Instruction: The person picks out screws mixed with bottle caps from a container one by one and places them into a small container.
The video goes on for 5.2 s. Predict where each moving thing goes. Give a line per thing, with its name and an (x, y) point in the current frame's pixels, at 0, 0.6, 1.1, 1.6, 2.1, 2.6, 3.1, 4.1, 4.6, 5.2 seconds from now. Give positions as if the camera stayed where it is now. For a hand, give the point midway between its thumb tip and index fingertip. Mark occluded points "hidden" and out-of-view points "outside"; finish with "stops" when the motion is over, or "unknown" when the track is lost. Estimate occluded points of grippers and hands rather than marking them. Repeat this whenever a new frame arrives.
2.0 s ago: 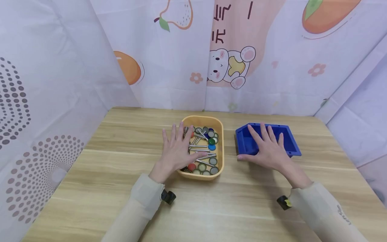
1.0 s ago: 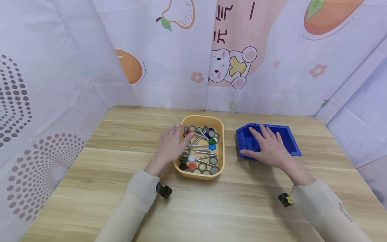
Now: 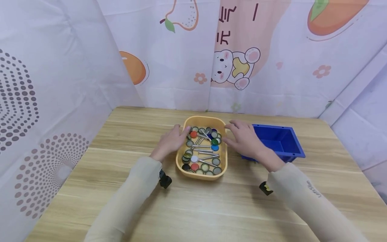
long silver screw: (203, 150) (203, 150) (205, 150) (205, 151) (202, 141) (210, 132) (234, 125) (258, 135) (250, 148) (250, 148)
left hand: (187, 127) (188, 136) stops
right hand: (227, 134) (209, 153) (211, 152) (209, 153) (205, 145) (215, 136) (239, 129) (264, 139) (263, 138) (245, 134)

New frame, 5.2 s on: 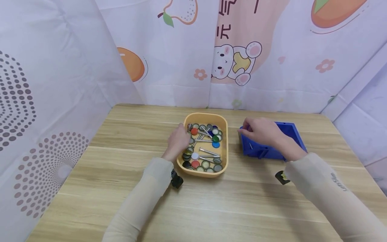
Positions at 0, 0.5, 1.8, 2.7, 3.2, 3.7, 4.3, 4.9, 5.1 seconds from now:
long silver screw: (207, 159) (207, 159) (207, 159) (205, 158) (204, 153) (205, 139) (220, 129) (241, 119) (246, 117)
right hand: (246, 131) (223, 139) (211, 158) (208, 158) (208, 156) (209, 145) (223, 134) (244, 125) (250, 123)

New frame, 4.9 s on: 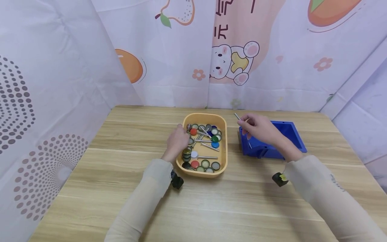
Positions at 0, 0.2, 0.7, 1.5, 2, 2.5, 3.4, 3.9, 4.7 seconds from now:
long silver screw: (239, 119) (244, 117) (255, 120) (256, 138) (251, 142) stops
right hand: (243, 124) (248, 123) (260, 125) (265, 135) (260, 130) (242, 127) (206, 134) (203, 137) (206, 140)

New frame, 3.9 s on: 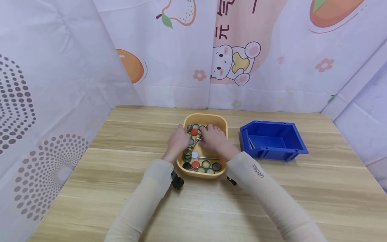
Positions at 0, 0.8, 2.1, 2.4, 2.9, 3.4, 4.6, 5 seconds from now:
long silver screw: hidden hidden (204, 136) (203, 137) (205, 134) (212, 128) (256, 120) (260, 129)
right hand: (204, 137) (207, 140) (207, 141) (205, 141) (208, 139) (216, 133) (261, 126) (267, 133)

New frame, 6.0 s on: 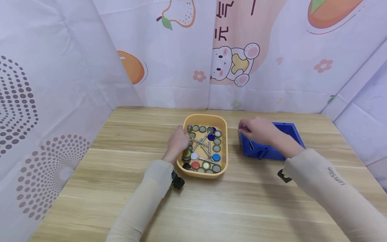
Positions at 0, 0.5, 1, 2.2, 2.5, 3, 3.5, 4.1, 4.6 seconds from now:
long silver screw: (209, 161) (209, 161) (209, 161) (203, 152) (204, 147) (203, 143) (202, 141) (205, 132) (211, 126)
right hand: (243, 131) (218, 145) (211, 155) (211, 158) (209, 153) (209, 146) (207, 144) (209, 136) (214, 130)

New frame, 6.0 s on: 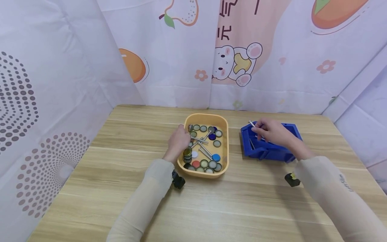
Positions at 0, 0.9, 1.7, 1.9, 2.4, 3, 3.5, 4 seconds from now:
long silver screw: (254, 126) (261, 138) (257, 146) stops
right hand: (259, 131) (266, 137) (224, 130) (217, 132) (205, 136) (204, 143) (207, 147) (207, 150)

